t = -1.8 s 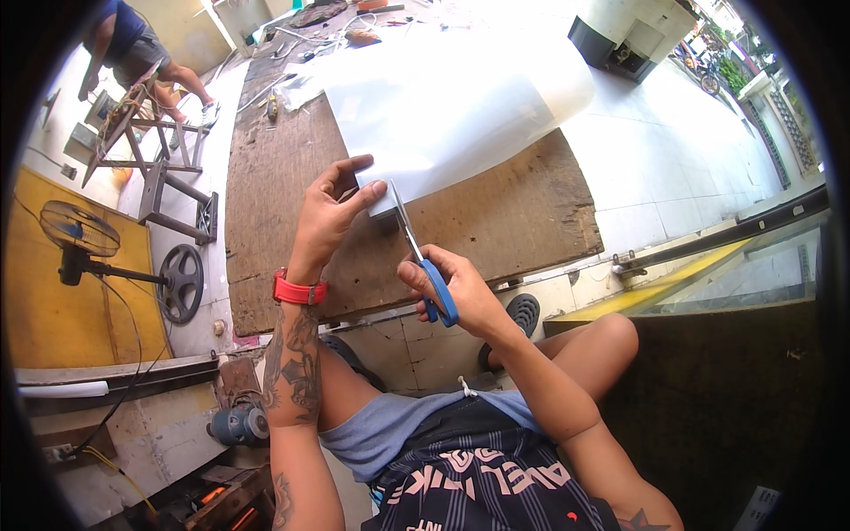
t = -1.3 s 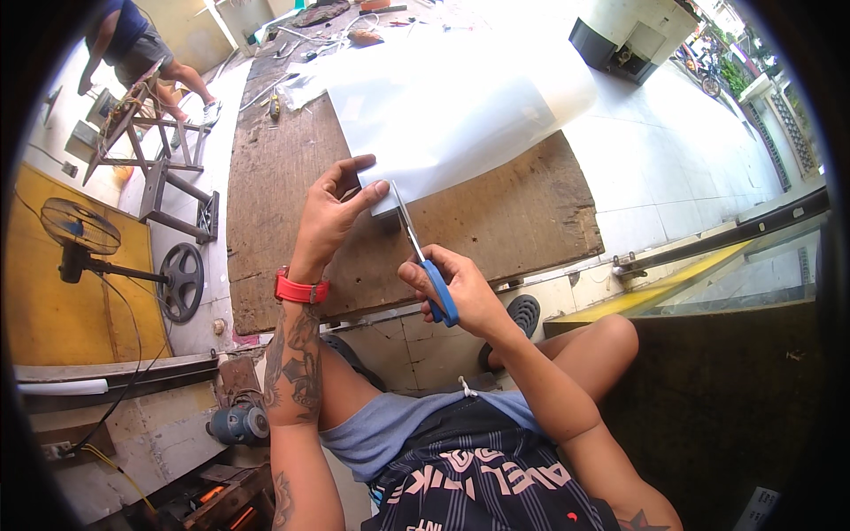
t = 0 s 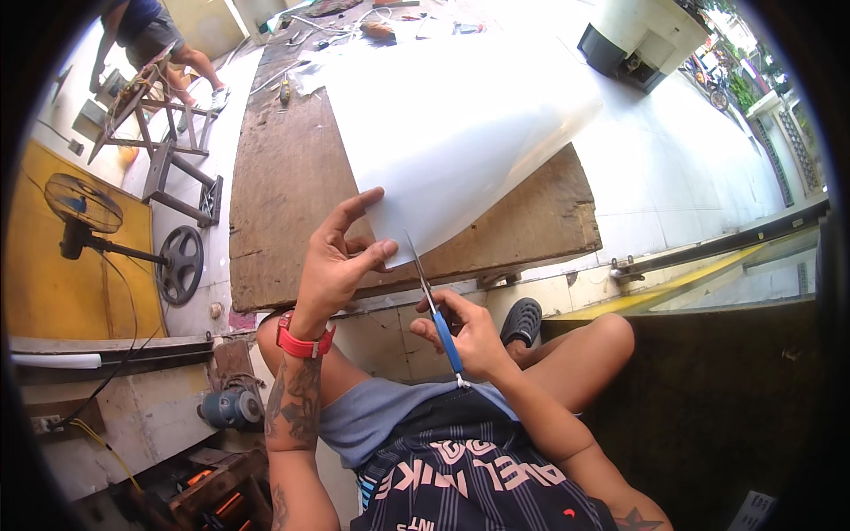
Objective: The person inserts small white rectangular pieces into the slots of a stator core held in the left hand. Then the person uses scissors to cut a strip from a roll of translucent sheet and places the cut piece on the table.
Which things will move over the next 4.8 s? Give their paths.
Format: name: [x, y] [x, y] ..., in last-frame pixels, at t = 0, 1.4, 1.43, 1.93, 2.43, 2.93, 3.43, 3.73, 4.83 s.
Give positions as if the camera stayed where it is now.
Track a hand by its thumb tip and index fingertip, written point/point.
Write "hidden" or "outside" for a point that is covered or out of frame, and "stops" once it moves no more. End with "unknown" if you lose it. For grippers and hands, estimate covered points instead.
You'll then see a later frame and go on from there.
blue-handled scissors: [433, 308] [430, 322] [431, 322] [431, 321] [432, 318] [431, 315] [436, 322] [434, 320] [437, 331]
roll of translucent white sheet: [452, 139] [444, 160] [444, 160] [447, 159] [444, 160] [443, 155] [434, 158] [434, 157] [444, 165]
narrow translucent strip: hidden hidden hidden [404, 303] [404, 307] [406, 308] [413, 320] [411, 320] [418, 339]
left hand: [392, 244]/[374, 194] [390, 275]/[368, 220] [387, 269]/[365, 216] [386, 274]/[365, 223] [386, 279]/[366, 227] [387, 286]/[367, 232] [386, 275]/[364, 223] [386, 277]/[364, 227] [385, 283]/[364, 232]
right hand: [412, 328]/[422, 314] [409, 341]/[419, 330] [410, 342]/[420, 331] [408, 340]/[418, 327] [413, 338]/[419, 319] [419, 338]/[419, 318] [423, 342]/[424, 318] [422, 341]/[425, 321] [427, 355]/[429, 330]

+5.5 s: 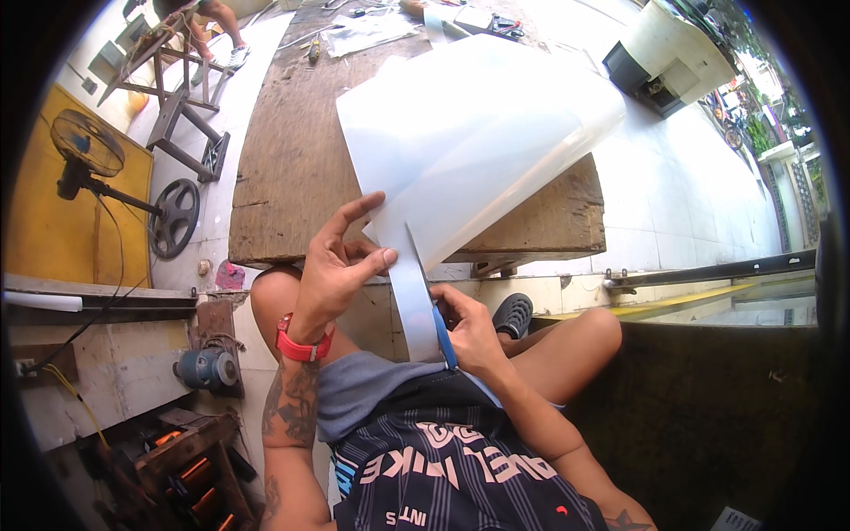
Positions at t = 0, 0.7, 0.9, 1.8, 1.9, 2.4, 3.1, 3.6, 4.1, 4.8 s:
roll of translucent white sheet: [471, 139] [477, 141] [490, 157] [487, 171] [488, 172] [490, 186] [489, 186] [496, 197] [501, 201] [508, 213]
left hand: [393, 256]/[376, 199] [390, 231]/[370, 180] [399, 253]/[384, 199] [400, 257]/[381, 199] [394, 242]/[374, 188] [395, 255]/[378, 199] [397, 258]/[380, 203] [389, 252]/[378, 199] [391, 263]/[378, 206] [377, 245]/[363, 193]
right hand: [418, 321]/[422, 300] [420, 321]/[421, 300] [424, 324]/[426, 301] [417, 313]/[417, 293] [416, 317]/[417, 295] [416, 326]/[420, 303] [419, 316]/[417, 303] [420, 333]/[419, 314] stops

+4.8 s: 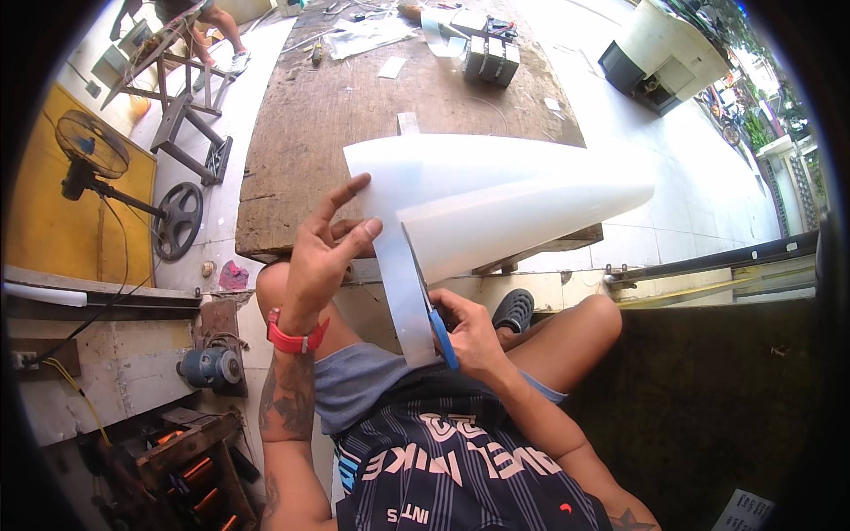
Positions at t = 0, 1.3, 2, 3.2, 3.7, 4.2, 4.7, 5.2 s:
blue-handled scissors: [429, 301] [425, 253] [419, 294] [413, 285] [414, 191] [590, 153] [510, 120] [506, 104]
roll of translucent white sheet: [505, 199] [513, 184] [521, 223] [521, 236] [526, 183] [530, 201] [530, 201] [544, 201]
narrow translucent strip: [405, 299] [407, 266] [402, 301] [397, 318] [408, 231] [349, 142] [373, 125] [368, 95]
left hand: [381, 231]/[366, 184] [387, 212]/[372, 147] [389, 254]/[367, 197] [393, 283]/[373, 223] [389, 192]/[370, 136] [304, 43]/[294, 27] [326, 51]/[314, 50] [493, 207]/[524, 156]
right hand: [417, 323]/[418, 307] [413, 277]/[415, 254] [409, 316]/[409, 295] [399, 297]/[401, 288] [394, 197]/[393, 200] [546, 179]/[570, 142] [517, 132]/[520, 116] [536, 148]/[539, 119]

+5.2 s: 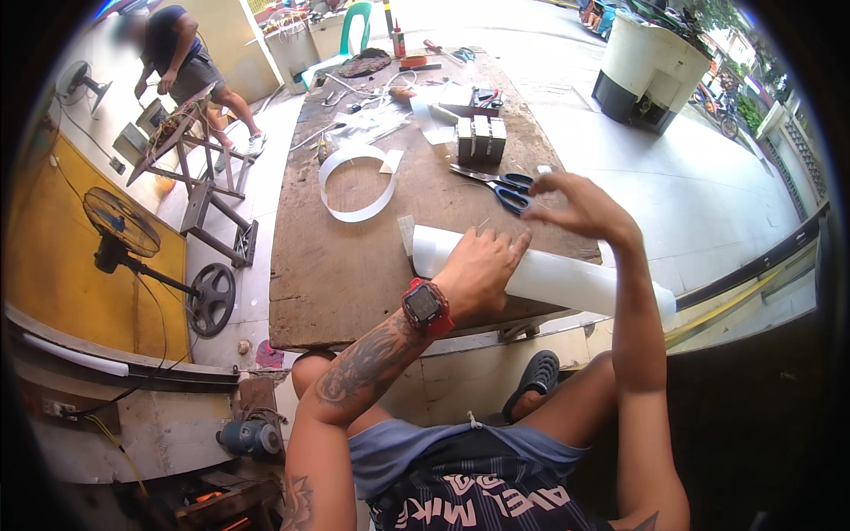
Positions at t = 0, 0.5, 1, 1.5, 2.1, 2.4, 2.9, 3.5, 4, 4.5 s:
roll of translucent white sheet: [545, 276] [587, 237] [494, 244] [430, 248] [403, 326] [340, 357] [304, 375] [306, 382] [310, 358] [615, 144]
left hand: [497, 290]/[521, 236] [529, 272]/[535, 216] [495, 341]/[469, 278] [489, 323]/[432, 269] [437, 342]/[392, 293] [250, 356]/[255, 324] [234, 370]/[218, 335] [261, 370]/[266, 360] [288, 359]/[303, 347] [339, 257]/[317, 225]
right hand: [531, 227]/[531, 194] [601, 258]/[592, 208] [490, 298]/[497, 242] [459, 351]/[475, 294] [442, 371]/[449, 320] [460, 373]/[457, 334] [436, 386]/[444, 324] [430, 391]/[421, 350] [443, 448]/[430, 415] [603, 153]/[611, 117]

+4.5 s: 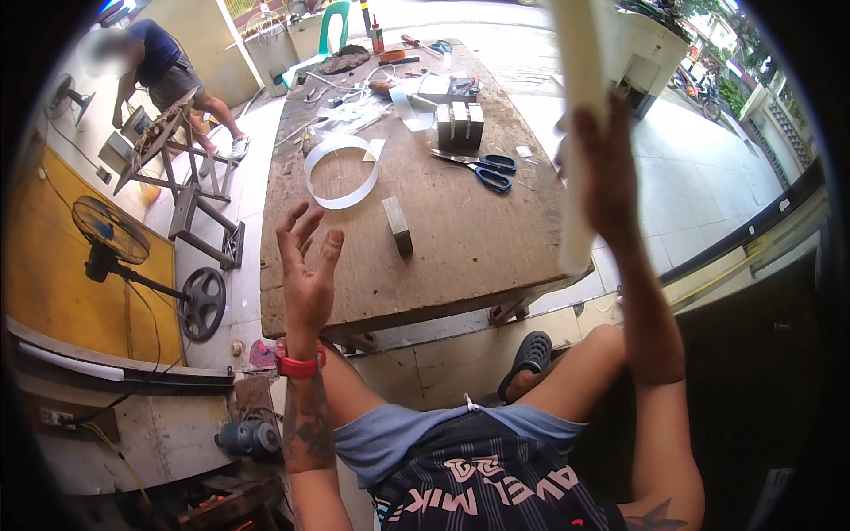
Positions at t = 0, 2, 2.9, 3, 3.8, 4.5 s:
roll of translucent white sheet: [584, 113] [763, 244] hidden hidden hidden hidden
narrow translucent strip: [343, 200] [343, 200] [343, 200] [343, 200] [327, 207] [320, 217]
small gray rectangular block: [398, 226] [398, 226] [398, 226] [398, 226] [390, 200] [388, 190]
right hand: [573, 120]/[579, 89] [783, 201]/[784, 205] [779, 178]/[779, 179] [751, 125]/[750, 123] [388, 229]/[375, 176] [779, 389]/[808, 259]

